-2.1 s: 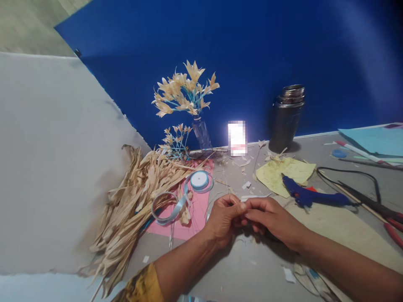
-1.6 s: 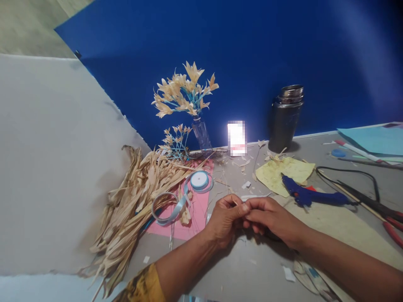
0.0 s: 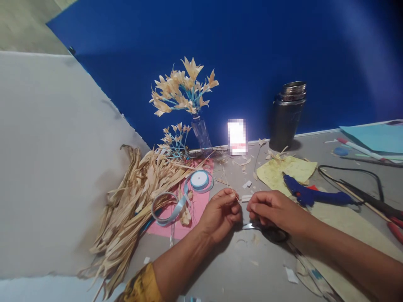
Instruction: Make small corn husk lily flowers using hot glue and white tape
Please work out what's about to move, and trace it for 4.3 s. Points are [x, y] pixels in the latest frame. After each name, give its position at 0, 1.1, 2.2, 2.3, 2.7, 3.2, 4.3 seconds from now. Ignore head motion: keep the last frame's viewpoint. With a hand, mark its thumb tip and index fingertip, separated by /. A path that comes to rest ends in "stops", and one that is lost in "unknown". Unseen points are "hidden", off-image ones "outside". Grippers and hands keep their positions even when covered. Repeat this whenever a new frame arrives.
black-handled scissors: [264, 230] [260, 205] [253, 206] [253, 208] [254, 227] stops
thin corn husk stem: [238, 197] [231, 202] [219, 188] [219, 187] [230, 199] [242, 199] [248, 201]
left hand: [239, 196]/[234, 197] [230, 203]/[227, 202] [222, 187]/[220, 179] [223, 188]/[221, 179] [229, 189]/[225, 190] [239, 193]/[237, 204] [247, 199]/[240, 206]
right hand: [248, 209]/[252, 218] [265, 221]/[260, 211] [263, 218]/[267, 214] [267, 220]/[266, 214] [271, 231]/[265, 227] [248, 207]/[244, 200] [259, 193]/[255, 197]

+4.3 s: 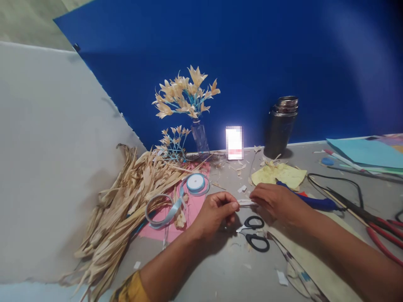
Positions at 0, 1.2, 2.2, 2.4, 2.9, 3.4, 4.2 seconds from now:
thin corn husk stem: [243, 206] [182, 218] [236, 202] [237, 206] [238, 208] [227, 192] [238, 202]
left hand: [243, 203]/[236, 210] [184, 227]/[184, 234] [237, 202]/[237, 209] [241, 205]/[238, 212] [242, 210]/[241, 212] [224, 190]/[223, 195] [238, 200]/[233, 206]
right hand: [254, 198]/[250, 202] [231, 154]/[227, 158] [237, 203]/[237, 207] [238, 205]/[238, 211] [239, 205]/[241, 211] [255, 180]/[255, 191] [244, 197]/[244, 206]

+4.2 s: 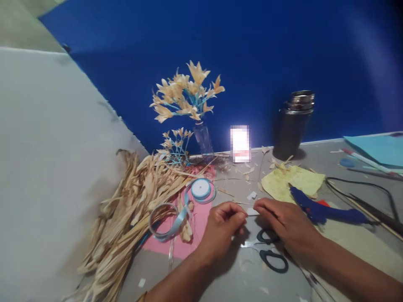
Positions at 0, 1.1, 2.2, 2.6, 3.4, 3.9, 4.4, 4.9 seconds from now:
thin corn husk stem: [250, 215] [266, 261] [228, 200] [230, 204] [240, 205] [234, 200] [237, 209] [241, 213]
left hand: [250, 214]/[245, 220] [265, 266]/[276, 271] [228, 198]/[224, 202] [228, 198]/[225, 206] [238, 210]/[238, 215] [229, 198]/[226, 203] [243, 211]/[237, 215] [241, 212]/[240, 216]

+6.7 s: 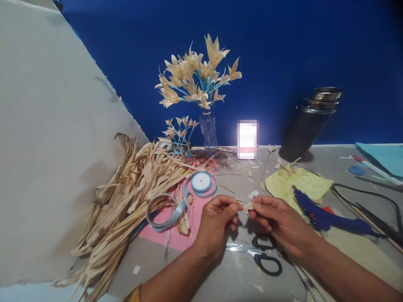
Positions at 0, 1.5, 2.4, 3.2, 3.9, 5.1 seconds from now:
thin corn husk stem: [241, 203] [252, 207] [259, 202] [257, 204] stops
small corn husk petal: [249, 206] [254, 200] [265, 199] [265, 201] [261, 204] [261, 203]
left hand: [243, 205]/[235, 207] [253, 209]/[248, 208] [267, 203]/[256, 203] [260, 203]/[252, 204] [257, 204]/[251, 204] [254, 204]/[255, 206]
right hand: [252, 206]/[252, 213] [252, 203]/[257, 203] [261, 210]/[260, 208] [267, 199]/[270, 206] [262, 208]/[263, 209] [262, 202]/[261, 206]

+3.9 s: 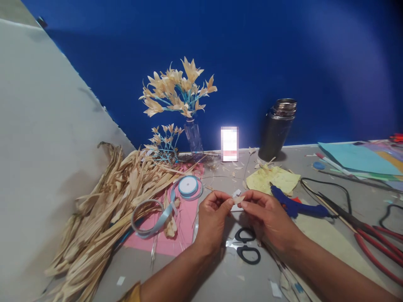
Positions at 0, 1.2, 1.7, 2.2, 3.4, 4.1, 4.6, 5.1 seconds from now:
blue hot glue gun: [297, 207] [297, 207] [297, 207] [297, 207] [297, 207] [297, 207] [297, 207] [287, 204]
thin corn husk stem: [233, 200] [233, 200] [245, 213] [234, 202] [234, 202] [235, 203] [234, 202] [240, 187]
small corn husk petal: [239, 200] [239, 199] [248, 207] [238, 199] [240, 200] [241, 200] [240, 203] [242, 191]
left hand: [235, 200]/[230, 201] [232, 200]/[232, 202] [239, 219]/[251, 218] [235, 200]/[230, 203] [237, 199]/[230, 202] [238, 202]/[232, 205] [237, 201]/[232, 204] [244, 186]/[241, 187]
right hand: [238, 202]/[241, 204] [240, 198]/[240, 202] [242, 208]/[244, 200] [240, 202]/[242, 207] [242, 197]/[250, 211] [244, 195]/[244, 206] [241, 198]/[244, 204] [300, 202]/[289, 196]

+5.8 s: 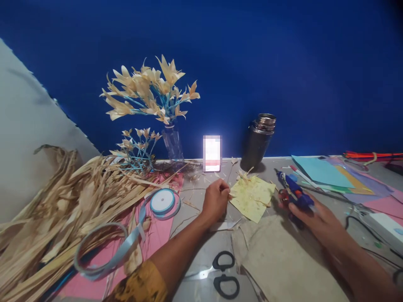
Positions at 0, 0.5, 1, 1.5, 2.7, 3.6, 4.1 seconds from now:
blue hot glue gun: [297, 195] [272, 203] [269, 207] hidden [258, 221] stops
thin corn husk stem: [229, 189] [230, 187] [233, 187] [232, 188] [243, 192] [249, 198] [249, 197]
small corn husk petal: [231, 192] [234, 188] [236, 187] [236, 187] [248, 193] [253, 197] [253, 197]
left hand: [228, 191]/[229, 192] [232, 187]/[229, 188] [234, 188]/[229, 188] [235, 188]/[229, 188] [247, 192]/[240, 192] [254, 198]/[246, 197] [255, 198]/[245, 199]
right hand: [287, 203]/[281, 196] [269, 213]/[260, 211] [268, 218]/[258, 208] unknown

